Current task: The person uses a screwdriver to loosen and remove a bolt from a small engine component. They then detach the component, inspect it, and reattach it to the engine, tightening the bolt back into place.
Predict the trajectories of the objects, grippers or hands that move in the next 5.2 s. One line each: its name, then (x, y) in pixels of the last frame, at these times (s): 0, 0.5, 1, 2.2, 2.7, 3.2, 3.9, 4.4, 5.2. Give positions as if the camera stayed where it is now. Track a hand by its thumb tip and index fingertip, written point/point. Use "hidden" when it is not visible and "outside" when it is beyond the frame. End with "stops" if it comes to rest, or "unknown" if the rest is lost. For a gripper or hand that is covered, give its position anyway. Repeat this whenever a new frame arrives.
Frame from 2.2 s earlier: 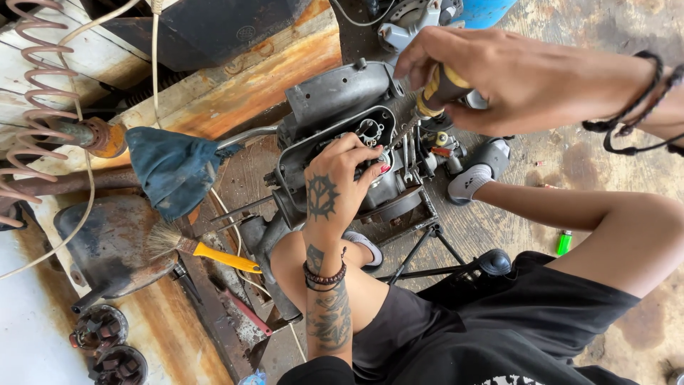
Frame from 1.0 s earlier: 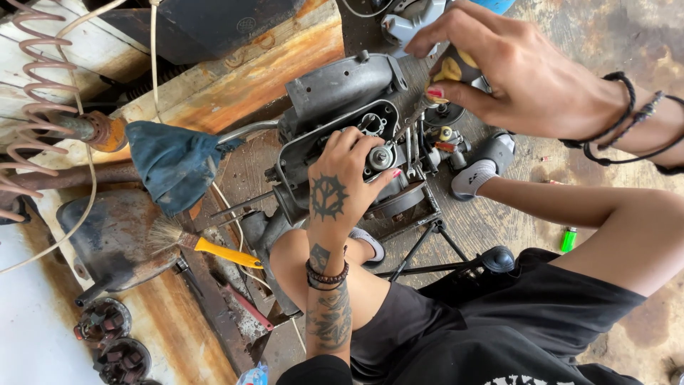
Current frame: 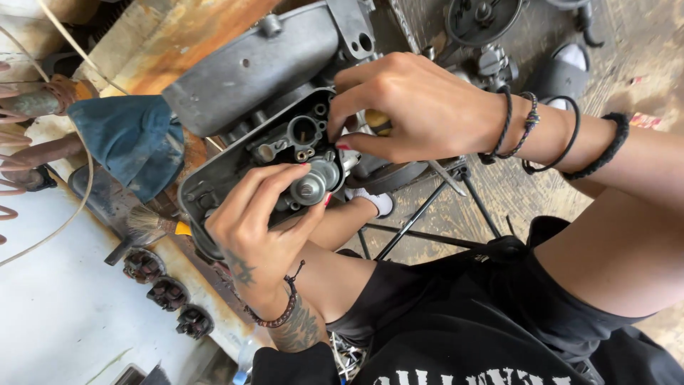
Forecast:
yellow and black screwdriver: (376, 121) (349, 128) (342, 133) (435, 71) (520, 10) (454, 82) (482, 87) (420, 148) (414, 112)
metal carburetor cover with orange float: (312, 185) (321, 181) (317, 181) (328, 176) (328, 174) (317, 183) stops
left hand: (323, 180)/(308, 168) (331, 174)/(313, 165) (326, 170)/(311, 167) (333, 169)/(328, 150) (332, 175)/(321, 152) (333, 184)/(298, 186) (326, 188)/(296, 188) (323, 185)/(299, 188) (331, 181)/(301, 187)
right hand: (339, 144)/(341, 141) (342, 140)/(333, 149) (346, 142)/(358, 153) (499, 184)/(431, 166) outside (622, 34)/(548, 62) (629, 112)/(588, 20) (536, 196)/(507, 131) (518, 131)/(554, 130)

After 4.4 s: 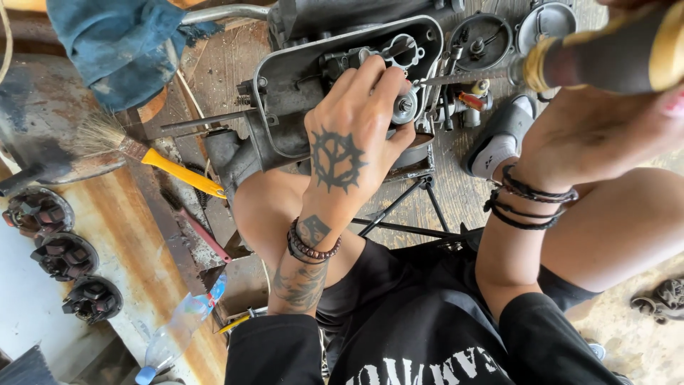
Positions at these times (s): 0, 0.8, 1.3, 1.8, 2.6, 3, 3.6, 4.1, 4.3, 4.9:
yellow and black screwdriver: (566, 61) (561, 33) (550, 50) (559, 53) (591, 37) (588, 41) (597, 36) (594, 51) (603, 25) (590, 62)
left hand: (397, 113)/(397, 98) (405, 112)/(395, 100) (401, 112)/(396, 95) (414, 110)/(398, 90) (407, 108)/(399, 92) (408, 109)/(399, 92) (405, 109)/(400, 91) (405, 112)/(398, 92) (407, 112)/(399, 93) (411, 115)/(401, 92)
right hand: (672, 104)/outside (652, 60)/outside (596, 57)/outside (656, 76)/(683, 14) (626, 81)/outside (641, 49)/outside (683, 68)/outside (659, 67)/outside outside (681, 71)/outside

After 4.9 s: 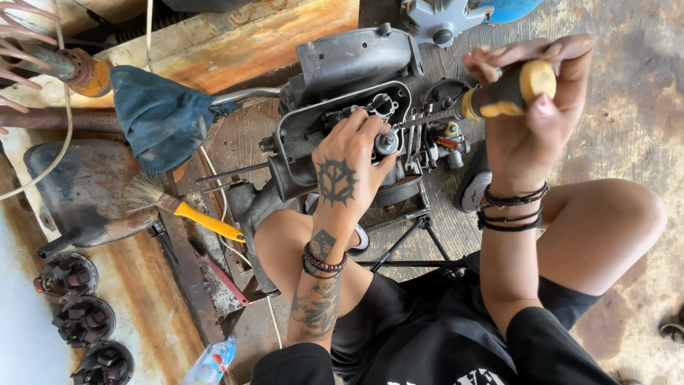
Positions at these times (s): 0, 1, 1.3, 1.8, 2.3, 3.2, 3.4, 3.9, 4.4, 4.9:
yellow and black screwdriver: (489, 99) (469, 89) (478, 82) (484, 84) (478, 89) (487, 85) (483, 90) (488, 92) (497, 98) (480, 88)
right hand: (535, 97)/(548, 65) (566, 63)/(499, 57) (624, 33)/(527, 46) (501, 60)/(506, 40) (480, 72)/(481, 33) (502, 95)/(473, 33) (485, 72)/(476, 11) (482, 72)/(485, 12) (493, 58)/(503, 21) (468, 118)/(515, 47)

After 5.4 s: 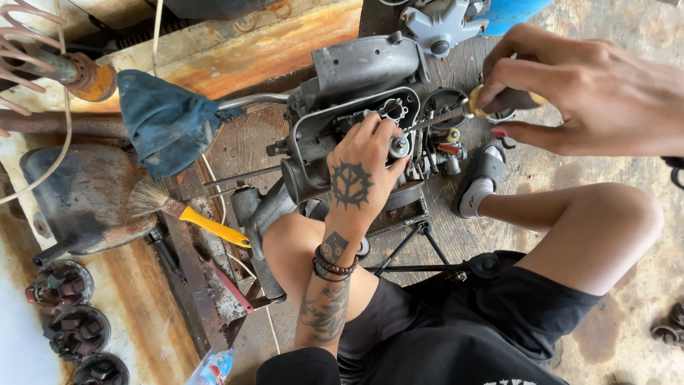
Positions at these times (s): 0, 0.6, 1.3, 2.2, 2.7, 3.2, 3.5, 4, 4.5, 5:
yellow and black screwdriver: (492, 101) (454, 91) (436, 95) (427, 92) (434, 91) (440, 89) (434, 94) (429, 98) (435, 101) (444, 92)
metal carburetor cover with orange float: (398, 147) (399, 137) (407, 125) (410, 123) (410, 125) (411, 123) (410, 125) (409, 127) (413, 123) (413, 121)
left hand: (406, 158)/(393, 139) (403, 151)/(397, 128) (409, 128)/(403, 118) (421, 122)/(399, 117) (425, 125)/(393, 124) (410, 131)/(392, 124) (409, 129)/(394, 123) (413, 131)/(398, 116) (416, 124)/(409, 109) (403, 136)/(396, 104)
right hand: (501, 133)/(484, 103) (418, 110)/(429, 87) (408, 112)/(417, 92) (418, 107)/(419, 83) (435, 105)/(420, 78) (433, 110)/(425, 83) (426, 115)/(422, 87) (419, 115)/(419, 98) (424, 111)/(428, 100) (416, 106)/(431, 91)

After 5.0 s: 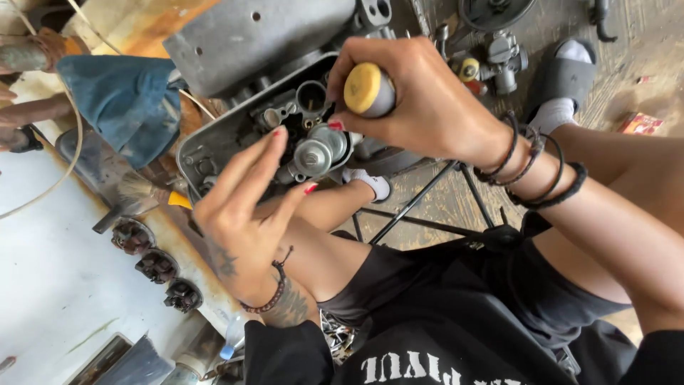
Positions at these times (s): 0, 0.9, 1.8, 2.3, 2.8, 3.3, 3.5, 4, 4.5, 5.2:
yellow and black screwdriver: (370, 92) (363, 162) (378, 158) (387, 144) (397, 132) (379, 116) (378, 132) (380, 167) (392, 194) (403, 204)
metal carburetor cover with orange float: (318, 152) (302, 163) (321, 156) (324, 145) (327, 141) (298, 137) (293, 145) (287, 159) (294, 169) (307, 195)
left hand: (309, 174)/(284, 135) (269, 178)/(279, 170) (270, 199)/(259, 166) (294, 166)/(287, 146) (324, 170)/(292, 139) (294, 169)/(259, 145) (290, 177)/(253, 147) (260, 192)/(245, 144) (275, 203)/(263, 127) (256, 247)/(292, 150)
right hand: (328, 121)/(342, 99) (315, 169)/(313, 136) (333, 165)/(316, 135) (335, 156)/(329, 115) (338, 151)/(338, 110) (322, 144)/(324, 102) (321, 156)/(308, 105) (319, 184)/(307, 115) (328, 174)/(334, 154) (327, 194)/(356, 171)

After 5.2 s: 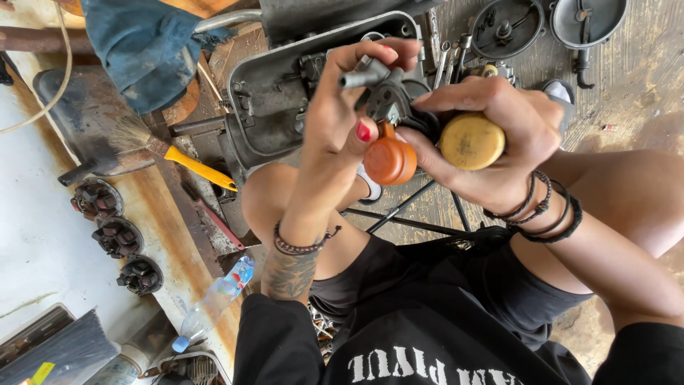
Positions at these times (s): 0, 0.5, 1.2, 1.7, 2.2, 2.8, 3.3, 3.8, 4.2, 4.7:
yellow and black screwdriver: (471, 140) (478, 118) (542, 81) (600, 69) (595, 126) (501, 216) (543, 208) (505, 226) (478, 216) (583, 184)
metal carburetor cover with orange float: (390, 112) (387, 107) (423, 124) (445, 123) (430, 124) (414, 118) (419, 128) (408, 135) (419, 125) (454, 129)
left hand: (367, 127)/(389, 63) (355, 78)/(384, 59) (405, 113)/(439, 84) (429, 150)/(452, 63) (409, 108)/(439, 57) (391, 120)/(400, 52) (383, 144)/(382, 68) (390, 144)/(392, 73) (398, 130)/(391, 71) (407, 149)/(431, 59)
right hand: (394, 126)/(430, 105) (401, 120)/(426, 83) (454, 76)/(468, 55) (506, 74)/(513, 32) (491, 158)/(492, 108) (434, 180)/(448, 173) (461, 185)/(486, 166) (428, 188)/(450, 183) (437, 179)/(441, 177) (497, 171)/(504, 140)

